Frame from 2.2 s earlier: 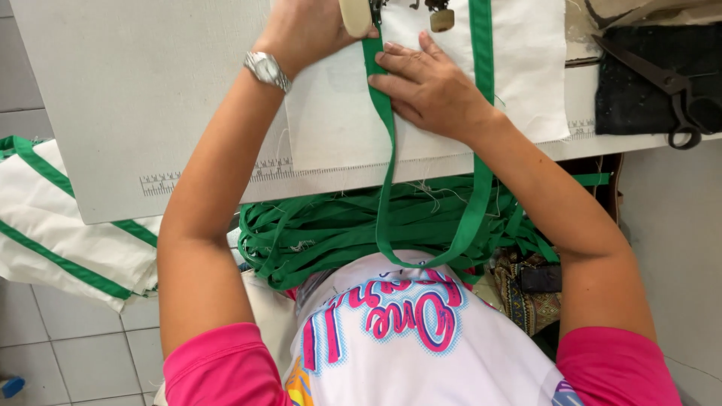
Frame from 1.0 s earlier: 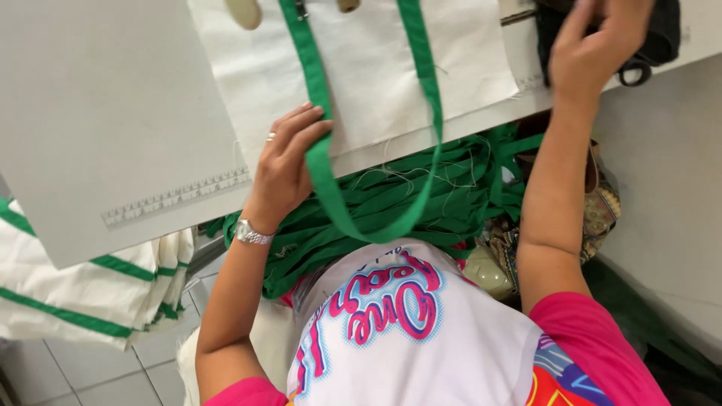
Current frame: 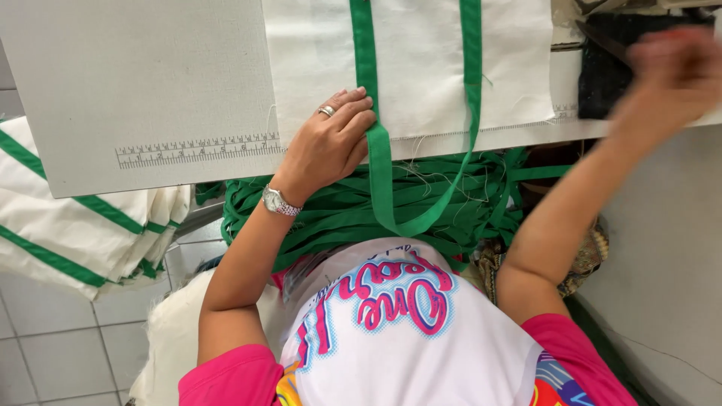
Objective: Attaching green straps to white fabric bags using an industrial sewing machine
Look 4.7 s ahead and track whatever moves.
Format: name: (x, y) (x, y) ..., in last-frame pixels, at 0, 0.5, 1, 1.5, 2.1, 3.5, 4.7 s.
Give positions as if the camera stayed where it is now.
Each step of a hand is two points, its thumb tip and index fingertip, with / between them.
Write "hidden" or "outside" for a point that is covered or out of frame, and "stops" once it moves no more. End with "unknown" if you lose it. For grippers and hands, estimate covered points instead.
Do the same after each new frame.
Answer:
white fabric bag panel with green strap: (412, 56) (416, 47) (416, 55) (407, 28) (403, 5) (247, 11) (249, 12)
left hand: (368, 133)/(374, 121) (380, 133)/(378, 114) (362, 109)/(374, 102) (372, 102)/(362, 62) (372, 45)/(359, 8) (331, 12)/outside (337, 16)/outside
right hand: (662, 38)/(668, 37) (373, 86)/(369, 88) unknown

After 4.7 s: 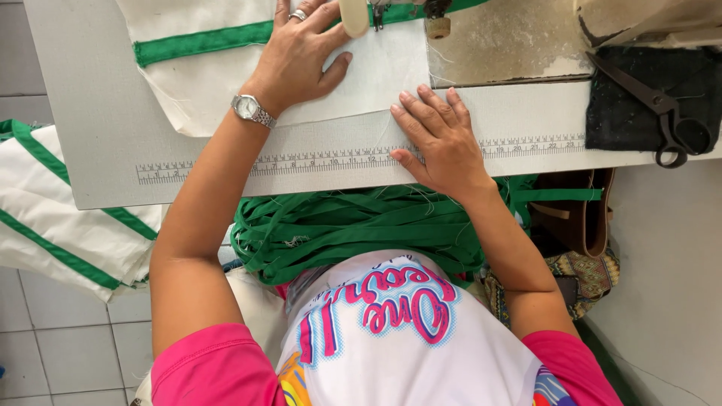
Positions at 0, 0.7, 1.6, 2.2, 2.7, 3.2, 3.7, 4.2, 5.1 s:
white fabric bag panel with green strap: (265, 51) (323, 111) (310, 59) (282, 14) hidden hidden hidden hidden (272, 50)
plain white fabric panel: hidden hidden hidden hidden hidden hidden (217, 385) (217, 387) (237, 368)
left hand: (349, 55)/(354, 28) (368, 160)/(377, 128) (364, 126)/(377, 121) (339, 38)/(360, 44) unknown
right hand: (391, 152)/(394, 109) (406, 200)/(408, 178) (391, 162)/(395, 134) (402, 172)/(402, 145) (427, 205)/(421, 189) (379, 235)/(378, 217) (353, 247)/(348, 232) (358, 249)/(352, 234) (276, 329)/(282, 313)

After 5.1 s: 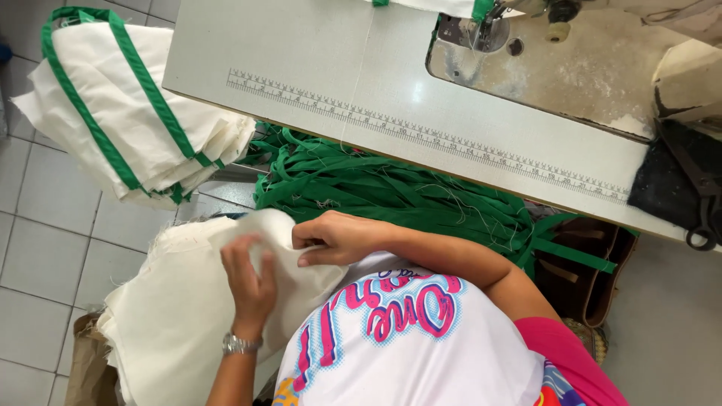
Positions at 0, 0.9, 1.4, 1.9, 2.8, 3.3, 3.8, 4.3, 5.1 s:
plain white fabric panel: (243, 293) (237, 304) (255, 304) (145, 379) (204, 336) (183, 338) (509, 175) (443, 173) (417, 114)
left hand: (274, 257)/(268, 243) (281, 227)/(289, 218) (212, 267)/(206, 284) (45, 358)/(42, 359) (167, 315)/(167, 323) unknown
right hand: (300, 265)/(309, 254) (304, 288)/(295, 280) (301, 273)/(280, 257) (216, 332)/(224, 323) (235, 294)/(201, 316) (233, 273)/(201, 290) (624, 162)/(644, 106) (610, 173)/(604, 159) (489, 108)/(514, 78)

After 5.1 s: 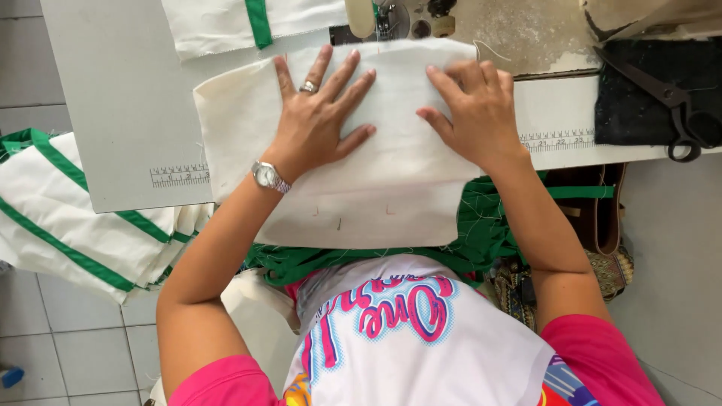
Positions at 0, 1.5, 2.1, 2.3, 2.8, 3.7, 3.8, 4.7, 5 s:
plain white fabric panel: (350, 141) (341, 120) stops
green strap: hidden (415, 256) (390, 189) (366, 155) (360, 129) (357, 142) (352, 143) (315, 153) (301, 160)
left hand: (376, 127)/(373, 73) (407, 266)/(396, 253) (217, 228)/(189, 242) (179, 175)/(162, 195) (187, 139)/(166, 154) (151, 145)/(146, 141) (113, 147)/(113, 143) (84, 181)/(97, 171) (132, 208)/(148, 212)
right hand: (418, 111)/(432, 69) (436, 244)/(435, 251) (577, 154)/(573, 152) (560, 123)/(560, 129) (516, 107)/(527, 113) (542, 141)/(543, 149) (569, 150)/(556, 171) (510, 136)/(508, 156) (444, 256)/(442, 242)

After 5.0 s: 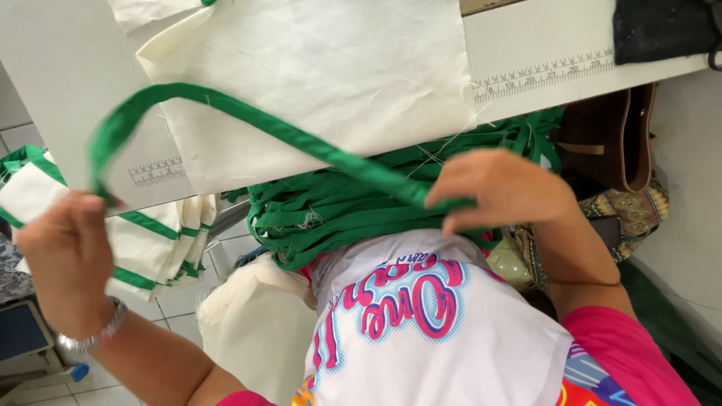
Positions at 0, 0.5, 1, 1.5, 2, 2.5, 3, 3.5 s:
plain white fabric panel: (316, 79) (316, 79) (316, 79) (305, 80) (304, 84) (304, 85) (304, 85) (300, 77)
green strap: (265, 122) (362, 153) (345, 79) (353, 75) (364, 74) (358, 71) (359, 72) (361, 81)
left hand: (101, 199)/(121, 202) (340, 252)/(299, 231) (295, 14)/(279, 10) (331, 11)/outside (345, 8)/outside (333, 10)/outside (349, 22)/(341, 1) (360, 39)/outside
right hand: (438, 207)/(434, 192) (398, 297)/(403, 263) (388, 149)/(370, 142) (381, 145)/(378, 143) (374, 121)/(361, 118) (375, 115)/(357, 119) (372, 114)/(355, 114) (365, 57)/(357, 11)

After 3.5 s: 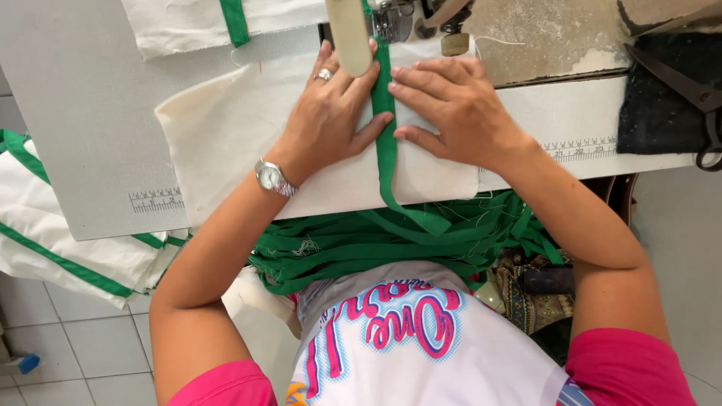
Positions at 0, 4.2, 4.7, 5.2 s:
white fabric bag panel with green strap: (226, 23) hidden (68, 230) (81, 243)
plain white fabric panel: (325, 133) (301, 144) stops
green strap: (387, 152) (376, 130) stops

